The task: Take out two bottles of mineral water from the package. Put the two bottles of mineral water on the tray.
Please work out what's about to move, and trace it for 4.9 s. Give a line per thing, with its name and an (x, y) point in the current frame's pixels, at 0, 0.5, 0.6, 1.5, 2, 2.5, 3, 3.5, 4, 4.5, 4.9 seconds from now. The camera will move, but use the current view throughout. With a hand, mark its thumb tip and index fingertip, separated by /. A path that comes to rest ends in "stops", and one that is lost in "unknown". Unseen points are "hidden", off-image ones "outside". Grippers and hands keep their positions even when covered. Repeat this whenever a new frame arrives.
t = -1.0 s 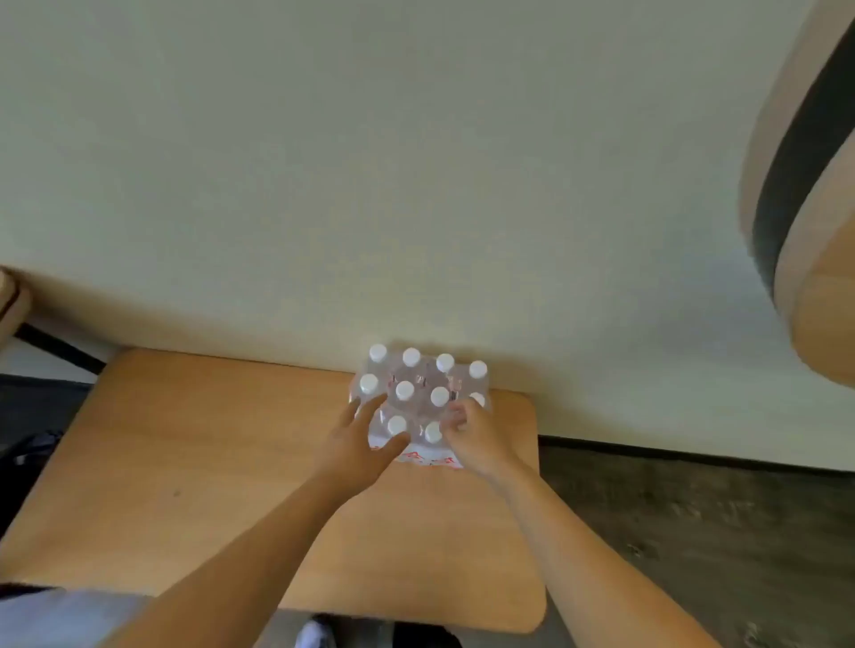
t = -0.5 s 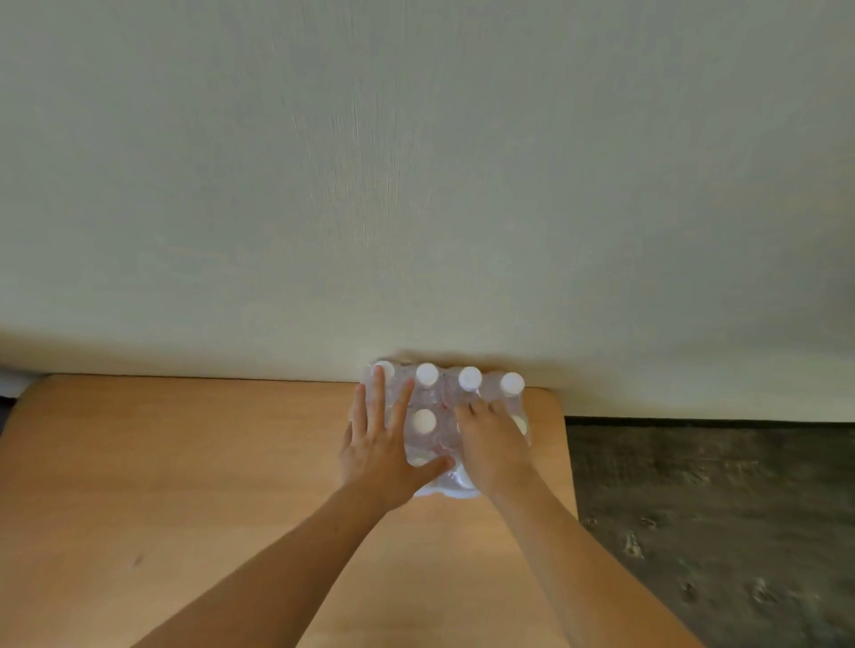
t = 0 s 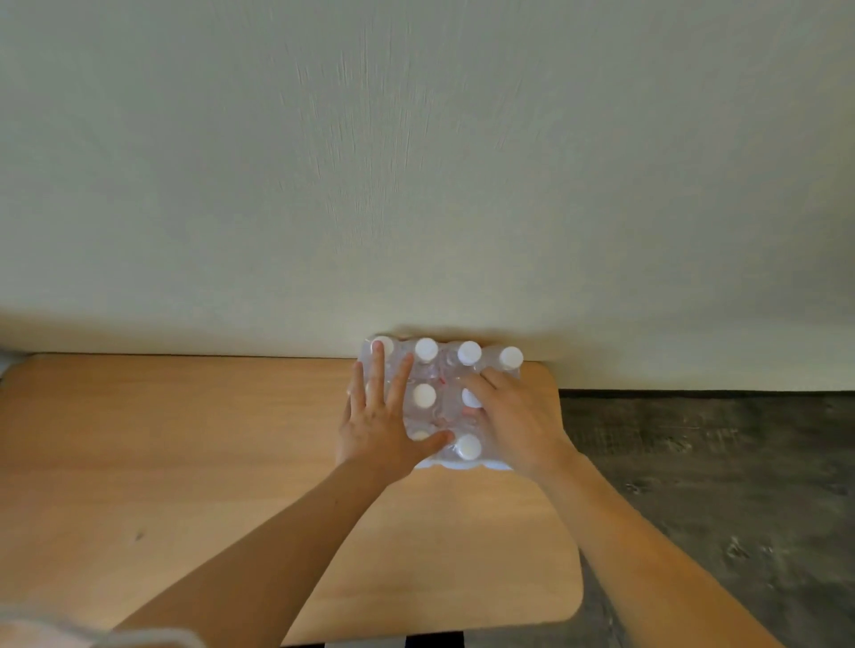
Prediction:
clear water bottle with white cap and red-white label: (468, 406) (447, 363) (436, 365) (371, 421) (365, 419) (369, 422) (367, 424) (334, 442) outside hidden hidden
clear water bottle with white cap and red-white label: (425, 405) (424, 405) (424, 405) (422, 406) (456, 379) (453, 414) (447, 396) (450, 390) outside outside hidden
left hand: (454, 435)/(399, 349) (480, 451)/(434, 355) (465, 437)/(416, 348) (392, 484)/(376, 443) (393, 479)/(376, 445) (395, 482)/(378, 446) (394, 482)/(376, 444) (375, 505)/(359, 470) outside unknown
right hand: (471, 425)/(459, 385) (465, 288)/(485, 294) (437, 280)/(471, 298) (416, 404)/(415, 388) (505, 369)/(508, 344) (485, 382)/(490, 360) (402, 425)/(423, 379) (408, 451)/(426, 389) outside unknown

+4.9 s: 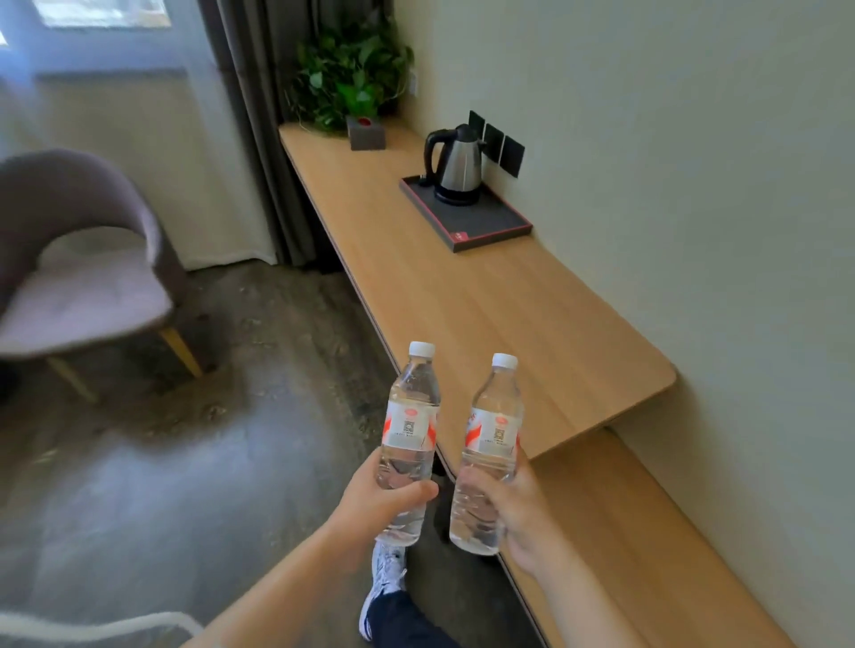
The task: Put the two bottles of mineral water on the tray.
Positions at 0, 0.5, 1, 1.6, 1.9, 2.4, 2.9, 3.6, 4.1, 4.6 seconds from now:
clear water bottle with white cap and red-white label: (409, 441) (340, 269) (333, 193) (418, 182) (461, 173) (497, 177) (497, 159) stops
clear water bottle with white cap and red-white label: (489, 452) (398, 282) (366, 209) (443, 196) (476, 197) (507, 176) (505, 162) stops
left hand: (435, 490)/(421, 455) (354, 294)/(348, 285) (330, 206)/(340, 204) (405, 196)/(417, 191) (447, 183)/(461, 180) (491, 189)/(500, 174) (500, 158)/(512, 141) (502, 141)/(515, 140) (507, 140)/(514, 138) (511, 142)/(519, 139)
right hand: (453, 477)/(476, 441) (373, 295)/(390, 284) (339, 210)/(365, 212) (422, 190)/(436, 202) (460, 192)/(470, 201) (495, 176)/(516, 172) (514, 156)/(522, 145) (517, 155)/(523, 154) (515, 150)/(524, 152) (524, 148)/(532, 153)

